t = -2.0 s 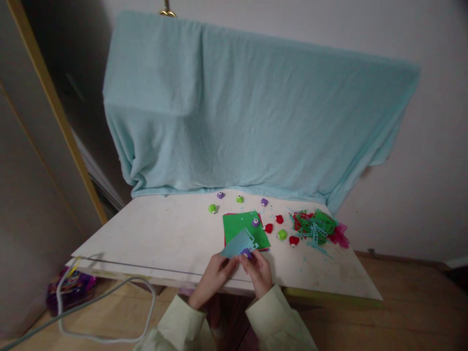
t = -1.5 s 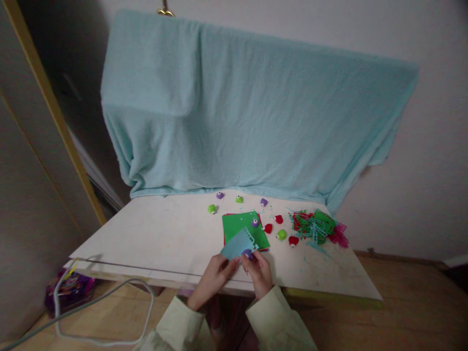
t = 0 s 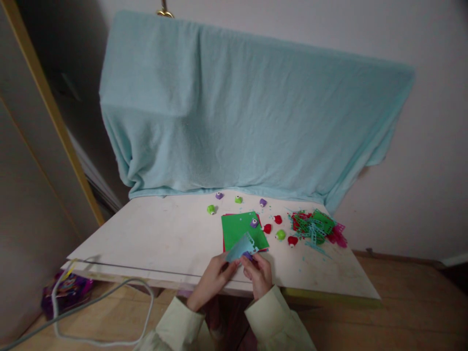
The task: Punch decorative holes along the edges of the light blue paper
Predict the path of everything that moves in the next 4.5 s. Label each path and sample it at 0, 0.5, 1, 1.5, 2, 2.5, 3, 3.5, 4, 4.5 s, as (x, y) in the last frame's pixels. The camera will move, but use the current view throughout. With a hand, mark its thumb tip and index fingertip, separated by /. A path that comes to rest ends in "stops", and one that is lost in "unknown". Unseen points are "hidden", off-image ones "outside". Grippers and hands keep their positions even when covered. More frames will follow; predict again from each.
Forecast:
light blue paper: (241, 249) (235, 247) (231, 244) (232, 245) (233, 246) (233, 246) (238, 248) (241, 250) stops
purple craft punch: (247, 255) (245, 257) (246, 251) (300, 237) (308, 241) (248, 256) (245, 260) stops
left hand: (238, 261)/(238, 270) (236, 256)/(234, 267) (232, 251)/(229, 267) (232, 252)/(229, 267) (233, 253)/(229, 269) (234, 254)/(231, 266) (235, 256)/(235, 264) (239, 258)/(239, 264) (239, 258)/(240, 264) (240, 260)/(240, 269)
right hand: (244, 257)/(243, 259) (242, 259)/(243, 262) (244, 255)/(242, 252) (303, 235)/(298, 235) (310, 234)/(308, 246) (247, 260)/(245, 255) (243, 266)/(242, 261) (241, 269)/(241, 266) (242, 268)/(243, 268) (245, 265)/(242, 268)

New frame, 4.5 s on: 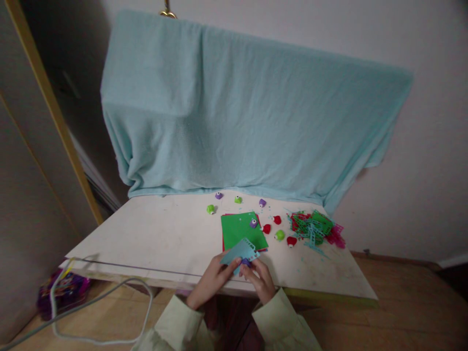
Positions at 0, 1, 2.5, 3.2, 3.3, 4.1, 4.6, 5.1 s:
purple craft punch: (246, 262) (246, 260) hidden (268, 262) (261, 267) (276, 257) (270, 256) (263, 256)
left hand: (239, 259)/(239, 269) (236, 257)/(234, 267) (233, 254)/(230, 267) stops

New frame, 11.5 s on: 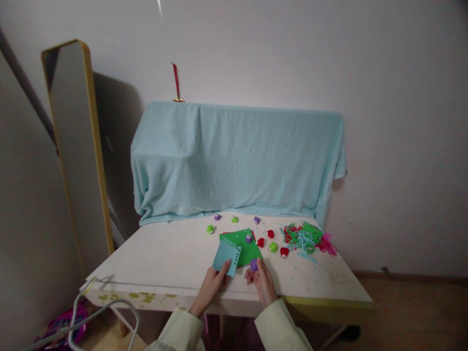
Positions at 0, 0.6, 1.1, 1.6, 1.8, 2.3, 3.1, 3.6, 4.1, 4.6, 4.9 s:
light blue paper: (227, 257) (226, 257) (227, 256) (229, 255) (229, 254) (232, 255) (235, 256) (235, 258) (238, 260) (233, 257) (230, 256)
purple craft punch: (254, 265) (256, 265) (254, 265) (249, 262) (248, 262) (244, 264) (241, 268) (242, 269) (242, 270) (242, 268) (246, 268)
right hand: (261, 260)/(251, 268) (264, 259)/(253, 269) (257, 259)/(253, 265) (249, 258)/(246, 263) (247, 260)/(245, 263) (244, 263)/(242, 269) (238, 270)/(238, 271) (238, 269)/(237, 271) (239, 268)/(239, 276) (239, 268)/(239, 271) (248, 263)/(243, 271)

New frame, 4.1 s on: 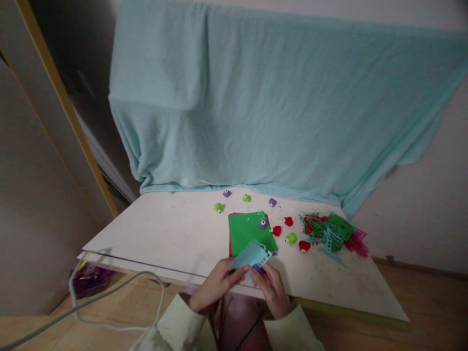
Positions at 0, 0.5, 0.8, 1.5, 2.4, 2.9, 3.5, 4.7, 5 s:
light blue paper: (252, 256) (246, 251) (242, 247) stops
purple craft punch: (257, 269) (257, 266) (260, 264) (304, 246) (290, 228) (287, 231) stops
left hand: (247, 268)/(244, 280) (244, 262)/(241, 279) stops
right hand: (253, 270)/(252, 276) (254, 269)/(252, 269) (264, 262)/(257, 267) (297, 250)/(298, 241) (284, 227)/(287, 229) (286, 228)/(285, 228) (286, 228)/(287, 231) (308, 240)/(303, 235) (306, 249)/(301, 242)

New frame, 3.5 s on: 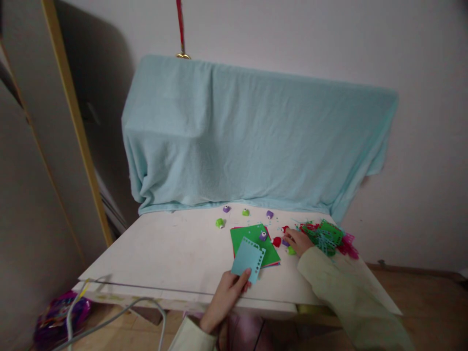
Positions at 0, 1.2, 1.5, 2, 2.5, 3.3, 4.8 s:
right hand: (285, 238)/(286, 240) (306, 247)/(300, 243) (305, 255)/(300, 250) (304, 252)/(299, 250) (303, 249)/(298, 247) (300, 250)/(295, 248) (307, 259)/(296, 239)

